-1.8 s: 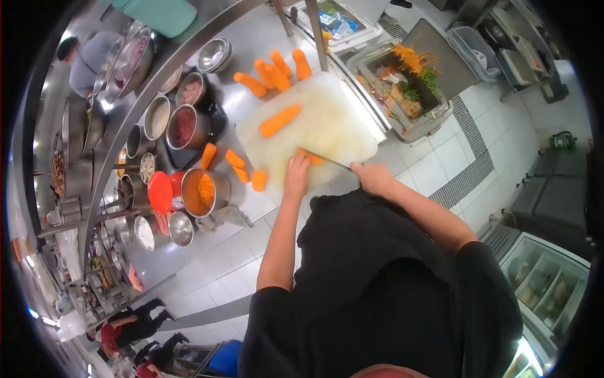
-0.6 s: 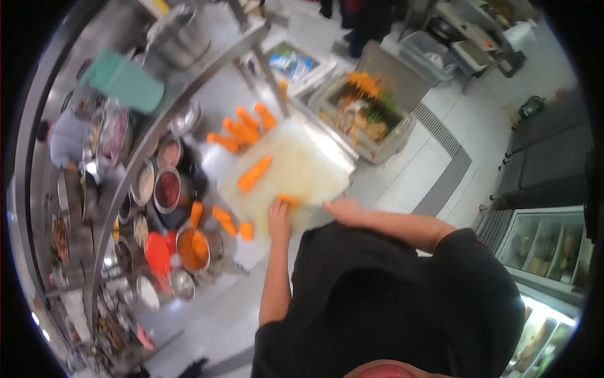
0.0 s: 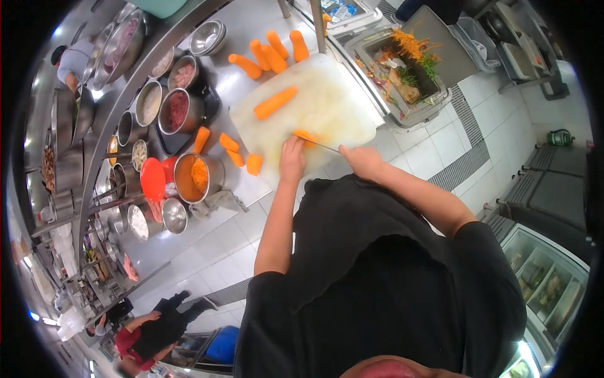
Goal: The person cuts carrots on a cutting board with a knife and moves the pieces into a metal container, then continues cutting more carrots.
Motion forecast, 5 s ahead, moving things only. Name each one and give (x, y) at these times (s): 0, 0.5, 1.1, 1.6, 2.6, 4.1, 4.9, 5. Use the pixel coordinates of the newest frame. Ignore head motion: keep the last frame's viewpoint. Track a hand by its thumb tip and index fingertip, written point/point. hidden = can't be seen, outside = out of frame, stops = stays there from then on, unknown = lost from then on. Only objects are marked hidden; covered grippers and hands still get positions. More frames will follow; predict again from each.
large kitchen knife: (327, 147) (331, 153) (328, 150) (326, 152) (324, 155) (368, 137) (287, 167) (239, 171)
bunch of thin carrot slices: (305, 138) (306, 137) (306, 137) (305, 137) (305, 138) (306, 137) (252, 155) (193, 177)
left hand: (302, 147)/(303, 142) (302, 149)/(302, 146) (299, 151)/(301, 146) (299, 151)/(299, 148) (296, 152)/(297, 149) (309, 141)/(292, 131) (244, 149)/(238, 142) (192, 166)/(187, 162)
right hand: (354, 160)/(349, 154) (358, 169)/(352, 161) (355, 164)/(348, 156) (354, 164)/(349, 158) (351, 164)/(347, 159) (390, 153)/(391, 153) (296, 171)/(302, 170) (264, 172)/(268, 169)

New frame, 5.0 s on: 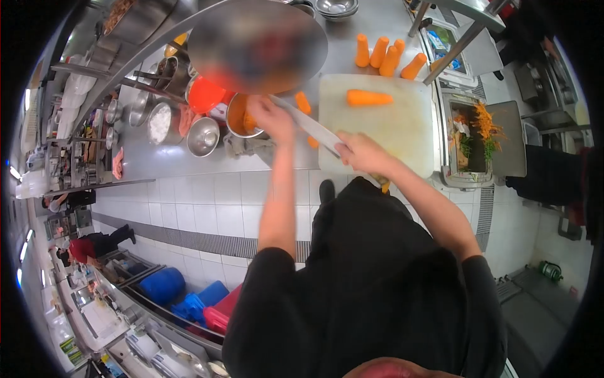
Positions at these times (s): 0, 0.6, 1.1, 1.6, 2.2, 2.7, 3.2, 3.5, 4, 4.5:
large kitchen knife: (319, 132) (404, 156) (403, 153) (403, 155) (385, 169) (390, 171) (376, 159) (371, 154) (386, 171) (369, 153)
thick carrot chunk: (312, 142) (325, 131) (343, 141) (348, 144) (363, 157) stops
left hand: (271, 99)/(267, 92) (330, 138)/(328, 122) (346, 154)/(335, 132) (350, 151)/(348, 138) (364, 152)/(364, 148) (360, 153)/(364, 149) stops
right hand: (344, 148)/(346, 148) (416, 182)/(418, 178) (414, 181)/(417, 177) (417, 183)/(417, 177) (402, 193)/(399, 180) (409, 198)/(410, 191) (397, 188)/(398, 180) (391, 180)/(390, 171) (406, 196)/(406, 189) (388, 178)/(385, 168)

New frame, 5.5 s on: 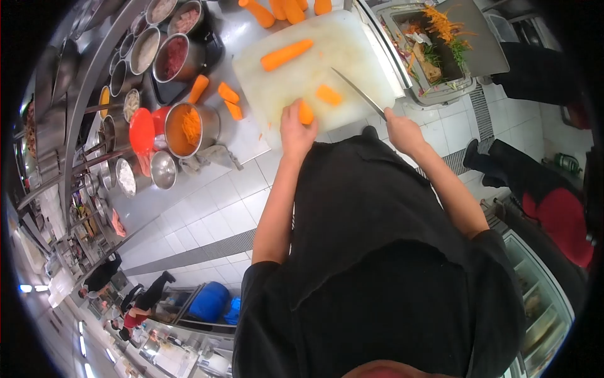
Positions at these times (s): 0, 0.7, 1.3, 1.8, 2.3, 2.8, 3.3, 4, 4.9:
large kitchen knife: (366, 98) (363, 95) (364, 96) (356, 115) (355, 118) (347, 115) (353, 118) (349, 118) (375, 121)
thick carrot chunk: (306, 112) (285, 106) (236, 124) (244, 123) stops
left hand: (316, 119)/(299, 100) (293, 114)/(274, 97) (244, 123)/(233, 119) (313, 118)/(319, 108) (319, 112)/(326, 105) (321, 111)/(326, 106) (321, 111)/(323, 107) (317, 114)/(321, 108) (330, 114)/(332, 99)
right hand: (393, 126)/(391, 118) (391, 124)/(389, 116) (389, 122)/(389, 115) (385, 137)/(381, 128) (383, 138)/(378, 129) (376, 131)/(371, 123) (382, 137)/(377, 129) (377, 139)/(371, 127) (407, 140)/(403, 128)

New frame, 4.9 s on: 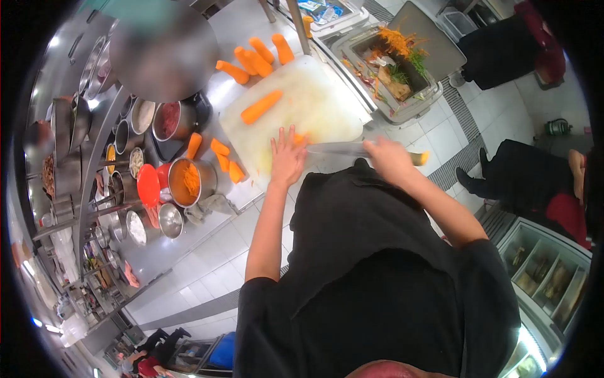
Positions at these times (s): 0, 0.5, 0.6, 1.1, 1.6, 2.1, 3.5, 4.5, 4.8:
large kitchen knife: (343, 148) (351, 145) (345, 143) (342, 156) (310, 154) (257, 152) (340, 114) stops
stack of flat carrot slices: (300, 139) (302, 139) (302, 139) (310, 138) (280, 138) (186, 181) (191, 178) stops
tapered peeled carrot: (233, 72) (233, 72) (233, 72) (233, 72) (233, 72) (233, 72) (208, 115) (216, 118) (215, 118)
left hand: (306, 151)/(306, 138) (310, 147)/(293, 131) (301, 147)/(290, 125) (315, 142)/(309, 134) (283, 144)/(277, 138) (185, 181)/(182, 182) (197, 108)/(187, 102) (204, 114)/(191, 112) (254, 116)/(245, 108)
right hand: (376, 157)/(370, 147) (372, 158)/(371, 161) (366, 156)/(364, 158) (358, 166)/(357, 167) (330, 165)/(331, 167) (281, 156)/(285, 152) (367, 140)/(363, 132) stops

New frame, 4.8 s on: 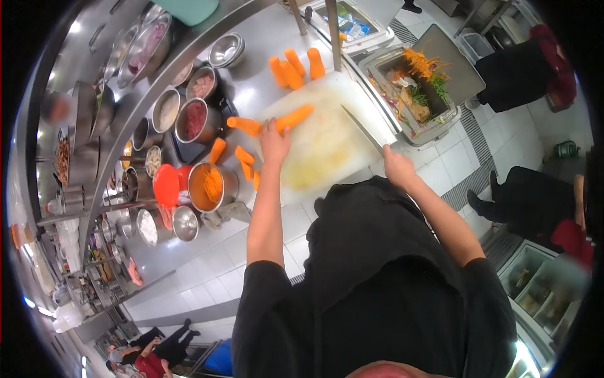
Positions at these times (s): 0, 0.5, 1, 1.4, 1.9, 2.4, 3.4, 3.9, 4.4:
large kitchen knife: (368, 135) (368, 135) (362, 138) (342, 164) (340, 162) (323, 156) (327, 158) (351, 177) (330, 165)
long peeled carrot: (292, 120) (310, 139) (322, 145) (324, 142) (326, 141) (326, 140) stops
left hand: (284, 128)/(275, 119) (312, 153)/(298, 142) (319, 161)/(310, 154) (314, 157)/(313, 149) (316, 157)/(314, 149) (316, 156)/(313, 151) (316, 164)/(315, 162) stops
right hand: (390, 162)/(389, 152) (390, 160)/(389, 153) (388, 164)/(387, 157) (376, 184)/(372, 177) (373, 182)/(369, 176) (340, 171)/(337, 163) (354, 174)/(350, 166) (383, 195)/(382, 189) (358, 184)/(357, 178)

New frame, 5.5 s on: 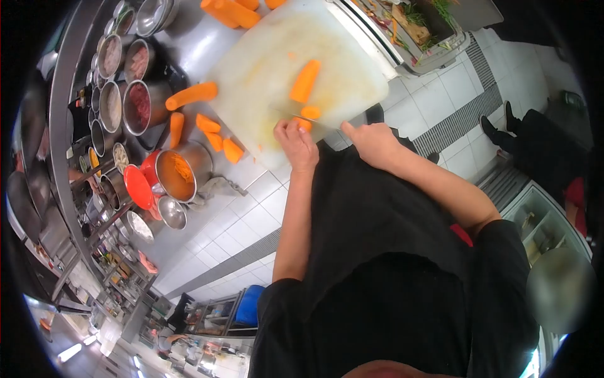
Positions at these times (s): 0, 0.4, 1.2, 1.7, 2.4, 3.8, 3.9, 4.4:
large kitchen knife: (321, 124) (328, 128) (315, 126) (316, 111) (375, 102) (351, 108) stops
round carrot end piece: (302, 125) (301, 129) (301, 128) (280, 126) (276, 118) stops
round carrot slices: (311, 112) (311, 112) (311, 112) (311, 112) (313, 101) (319, 93) stops
left hand: (300, 128)/(295, 120) (301, 130)/(297, 118) (305, 128)/(299, 118) (292, 127)/(280, 115) (306, 110)/(308, 84) (315, 119)/(323, 106) stops
right hand: (362, 142)/(354, 131) (372, 148)/(367, 139) (357, 147)/(353, 138) (360, 131)/(351, 120) (410, 127)/(408, 118) (389, 132)/(383, 121) (385, 127)/(379, 117) (386, 131)/(380, 122)

